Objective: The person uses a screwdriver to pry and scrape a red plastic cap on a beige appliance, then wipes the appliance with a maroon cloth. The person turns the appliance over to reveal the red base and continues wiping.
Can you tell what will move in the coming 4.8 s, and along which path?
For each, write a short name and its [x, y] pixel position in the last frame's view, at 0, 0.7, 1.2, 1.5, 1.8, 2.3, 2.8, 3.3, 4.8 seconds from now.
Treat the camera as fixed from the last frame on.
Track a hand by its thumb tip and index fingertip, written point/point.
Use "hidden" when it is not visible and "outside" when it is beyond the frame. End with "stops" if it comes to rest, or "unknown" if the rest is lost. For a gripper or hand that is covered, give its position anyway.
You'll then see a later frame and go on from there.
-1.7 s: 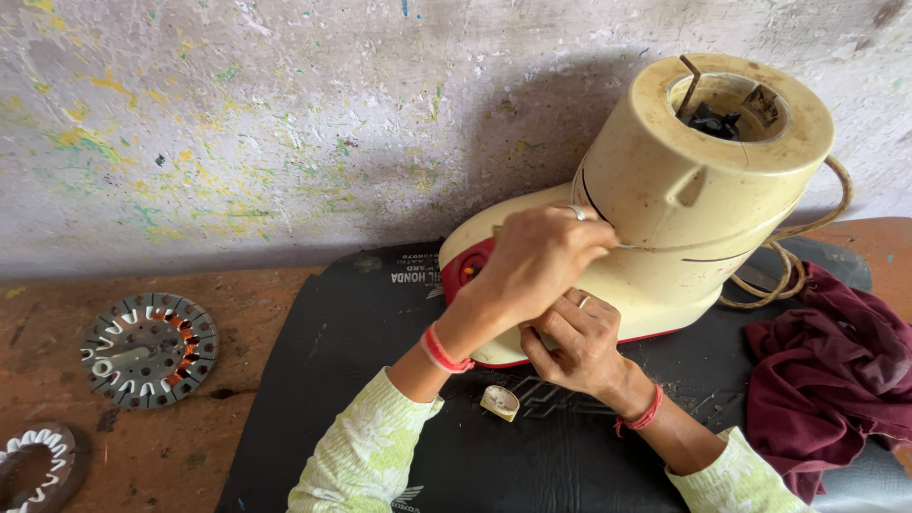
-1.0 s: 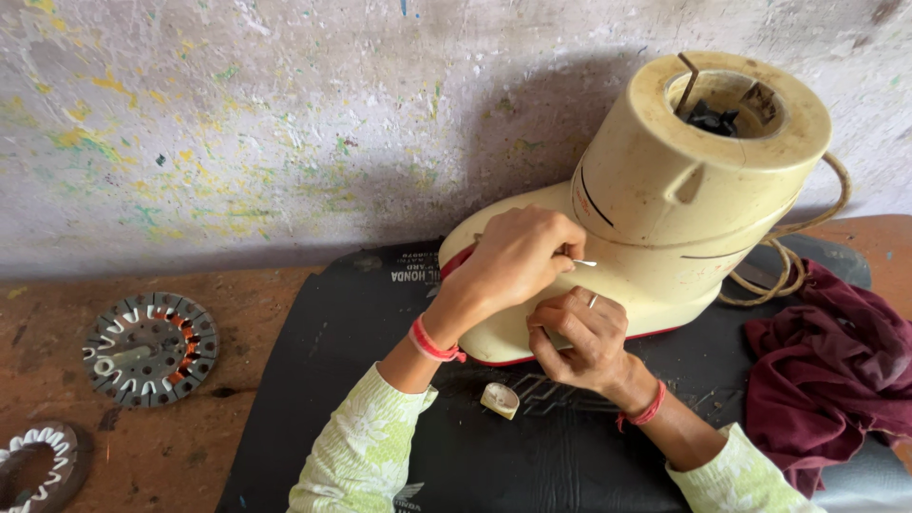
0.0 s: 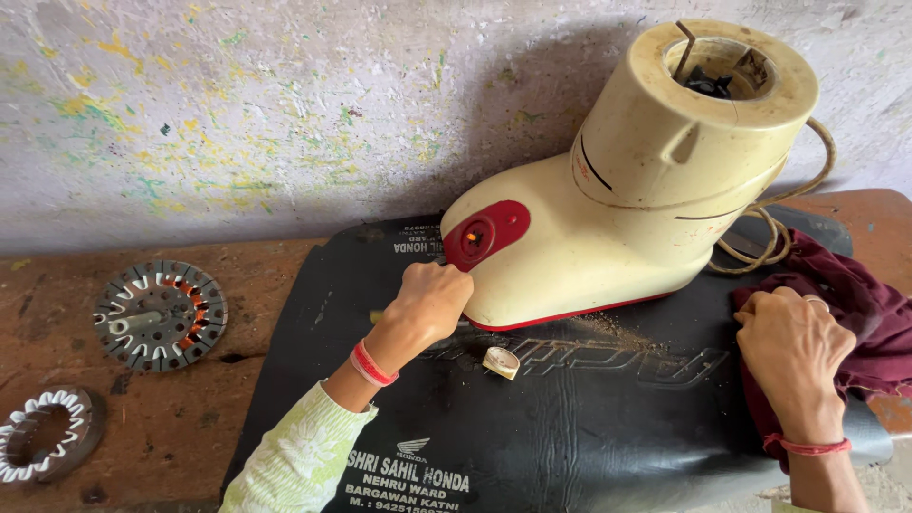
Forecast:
maroon cloth: [852, 306] [781, 341] [755, 231] [678, 310] [658, 309] [642, 302] [637, 307] [632, 274] [638, 279]
beige mixer grinder base: [656, 182] [651, 177] [647, 178] [653, 161] [644, 167] [647, 161] [650, 167] [645, 168] [669, 165]
yellow-handled screwdriver: [379, 316] [389, 326] [396, 333] stops
left hand: [442, 304]/[449, 304] [533, 264]/[511, 243] [574, 253]/[566, 191] [588, 266]/[561, 165] [587, 266]/[559, 168] [588, 265]/[558, 165] [586, 270]/[558, 165] [572, 264]/[559, 163] [607, 110]/[595, 97]
right hand: [738, 314]/[750, 314] [823, 285]/[827, 280] [802, 156]/[808, 139] [622, 172]/[632, 155] [619, 171]/[628, 154] [605, 180]/[614, 170] [595, 181]/[601, 170] [614, 119]/[618, 123] [761, 113]/[756, 87]

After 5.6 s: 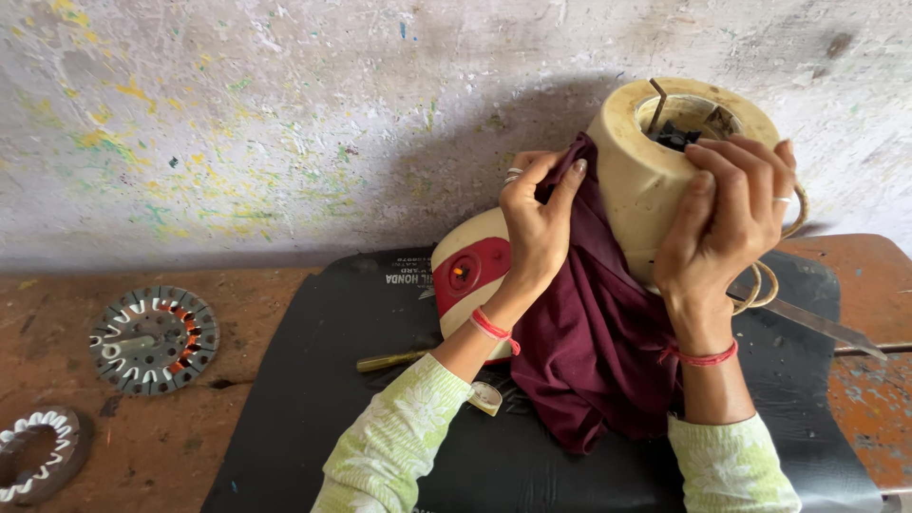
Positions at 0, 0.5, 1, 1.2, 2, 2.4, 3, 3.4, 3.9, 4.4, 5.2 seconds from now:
maroon cloth: [598, 328] [583, 329] [578, 325] [573, 326] [577, 324] [577, 335] [574, 343] [571, 334] [568, 349] [570, 354] [569, 346]
beige mixer grinder base: [648, 207] [631, 206] [618, 195] [616, 192] [616, 201] [619, 201] [622, 199] [611, 207] [604, 204] [604, 201] [613, 208]
left hand: [581, 167]/[576, 158] [577, 173]/[572, 156] [567, 160]/[567, 141] [582, 166]/[581, 141] [582, 172]/[582, 145] [590, 190]/[594, 164] [595, 202]/[612, 163] [554, 182]/[555, 170] [571, 223]/[565, 217] [595, 251]/[595, 215] [588, 218]/[583, 200]
right hand: [698, 171]/[690, 147] [629, 156]/[622, 138] [638, 175]/[619, 134] [631, 182]/[616, 141] [661, 182]/[648, 142] [665, 181]/[654, 165] [663, 176]/[647, 165] [663, 177]/[643, 166] [662, 179]/[639, 166] [656, 178]/[633, 156] [698, 197]/[681, 192]

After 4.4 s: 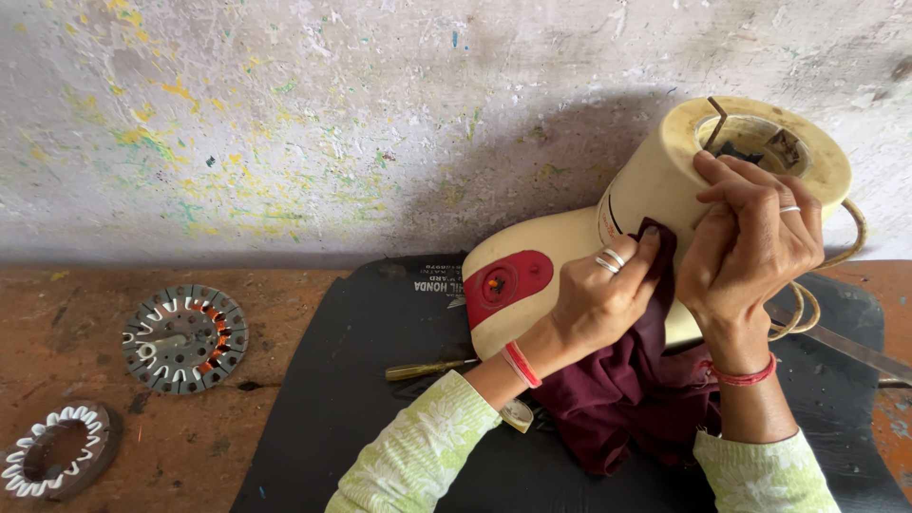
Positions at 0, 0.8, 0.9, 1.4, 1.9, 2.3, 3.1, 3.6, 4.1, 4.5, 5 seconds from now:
maroon cloth: [620, 378] [621, 370] [626, 381] [633, 377] [630, 378] [639, 367] [632, 380] [627, 377] [625, 379] [635, 372] [624, 396]
left hand: [649, 270]/[652, 233] [645, 236]/[641, 217] [651, 260]/[660, 229] [685, 247]/[711, 216] [691, 243]/[717, 221] [720, 222]/[734, 184] [711, 238]/[729, 215] [710, 242]/[734, 217] [713, 240]/[728, 226] [710, 232]/[727, 207] [670, 282]/[686, 269]
right hand: [734, 200]/[709, 176] [777, 221]/[759, 215] [776, 220]/[757, 215] [787, 221]/[768, 217] [781, 215]/[762, 214] [786, 208]/[773, 214] [791, 214]/[780, 216] [801, 218]/[797, 221] [796, 212]/[791, 216] [795, 215]/[788, 218] [794, 216]/[784, 218]

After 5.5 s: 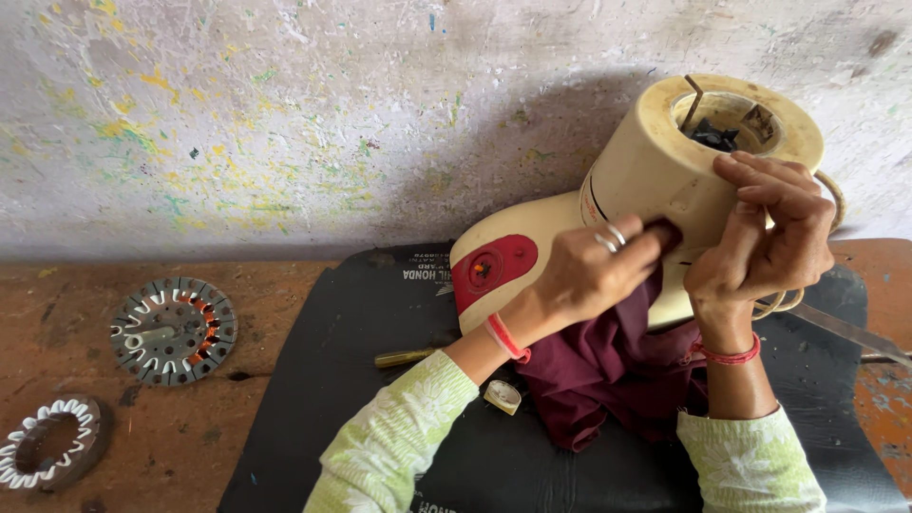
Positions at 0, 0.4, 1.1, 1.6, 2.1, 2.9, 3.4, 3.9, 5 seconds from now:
maroon cloth: [606, 359] [599, 340] [599, 342] [592, 328] [594, 330] [589, 341] [585, 329] [590, 331] [602, 367]
left hand: [645, 253]/[652, 236] [620, 211]/[612, 210] [633, 212]/[618, 211] [602, 187]/[584, 190] [587, 201]/[573, 201] [603, 223]/[600, 217] [576, 185]/[573, 182] [580, 199]/[580, 196] [638, 264]/[631, 258]
right hand: [766, 187]/[755, 191] [766, 188]/[752, 193] [759, 190]/[745, 195] [748, 194]/[736, 194] [747, 192]/[733, 193] [740, 196]/[724, 198] [741, 201]/[724, 204] [736, 205]/[721, 201] [737, 197]/[723, 202]

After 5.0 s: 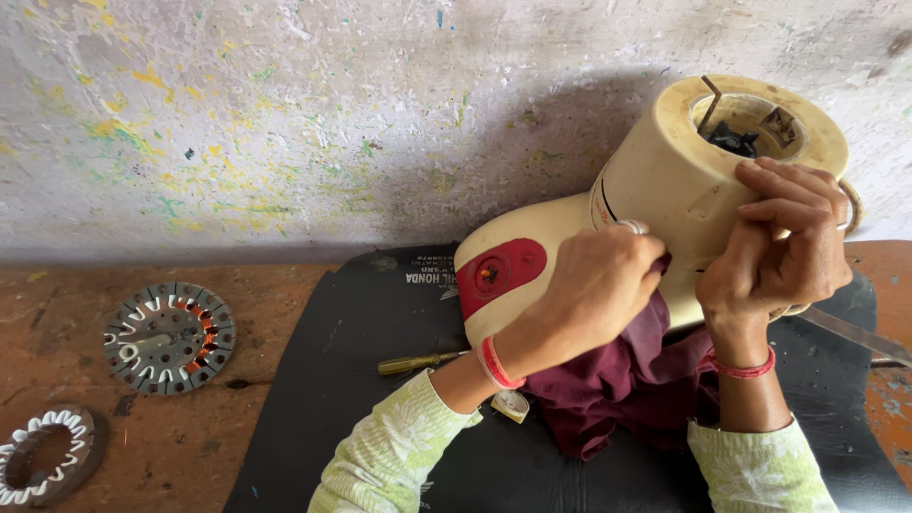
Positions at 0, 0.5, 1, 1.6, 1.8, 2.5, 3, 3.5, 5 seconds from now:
maroon cloth: [620, 378] [606, 369] [622, 384] [607, 352] [606, 361] [605, 351] [605, 368] [598, 362] [644, 363]
beige mixer grinder base: [673, 207] [675, 210] [678, 205] [679, 206] [677, 205] [677, 207] [675, 208] [691, 215] [697, 220]
left hand: [657, 271]/[649, 264] [607, 247]/[600, 245] [640, 264]/[637, 269] [581, 220]/[585, 218] [591, 238]/[590, 239] [587, 220]/[592, 211] [609, 266]/[609, 255] [627, 264]/[604, 255] [684, 259]/[683, 142]
right hand: [768, 202]/[753, 206] [765, 204]/[750, 209] [765, 203]/[751, 208] [765, 210]/[751, 210] [764, 212]/[750, 210] [765, 214]/[751, 210] [762, 215]/[749, 209] [625, 319]/[669, 293] [692, 294]/[693, 284]

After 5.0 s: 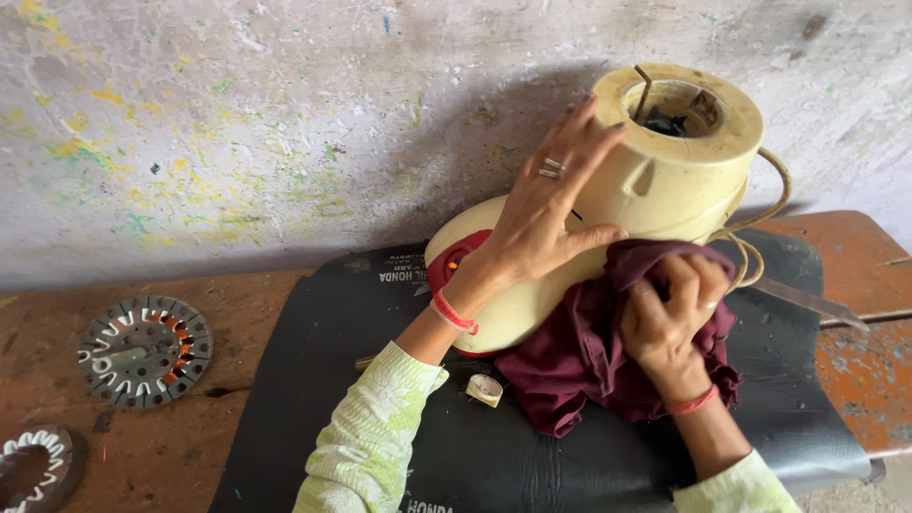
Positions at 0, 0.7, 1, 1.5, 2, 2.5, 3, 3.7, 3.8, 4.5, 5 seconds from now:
maroon cloth: [598, 335] [601, 338] [615, 326] [620, 302] [634, 301] [625, 299] [623, 299] [668, 264] [640, 260] [632, 258] [616, 296]
beige mixer grinder base: [634, 200] [636, 199] [629, 197] [624, 188] [624, 193] [615, 190] [613, 192] [491, 253] [480, 253] [472, 257] [604, 184]
left hand: [626, 236]/[612, 129] [592, 191]/[615, 132] [626, 229]/[573, 135] [582, 192]/[543, 145] [601, 206]/[558, 154] [607, 215]/[554, 154] [610, 234]/[554, 150] [592, 208]/[567, 151] [568, 186]/[571, 152] [570, 239]/[565, 200] [604, 218]/[562, 145]
right hand: [637, 269]/[636, 259] [637, 265]/[635, 255] [668, 248]/[708, 221] [629, 234]/[693, 187] [687, 198]/[743, 147] [676, 173]/[703, 149] [664, 175]/[707, 144] [586, 158]/[597, 125] [563, 152]/[594, 130] [545, 144]/[600, 93] [629, 218]/[637, 202]

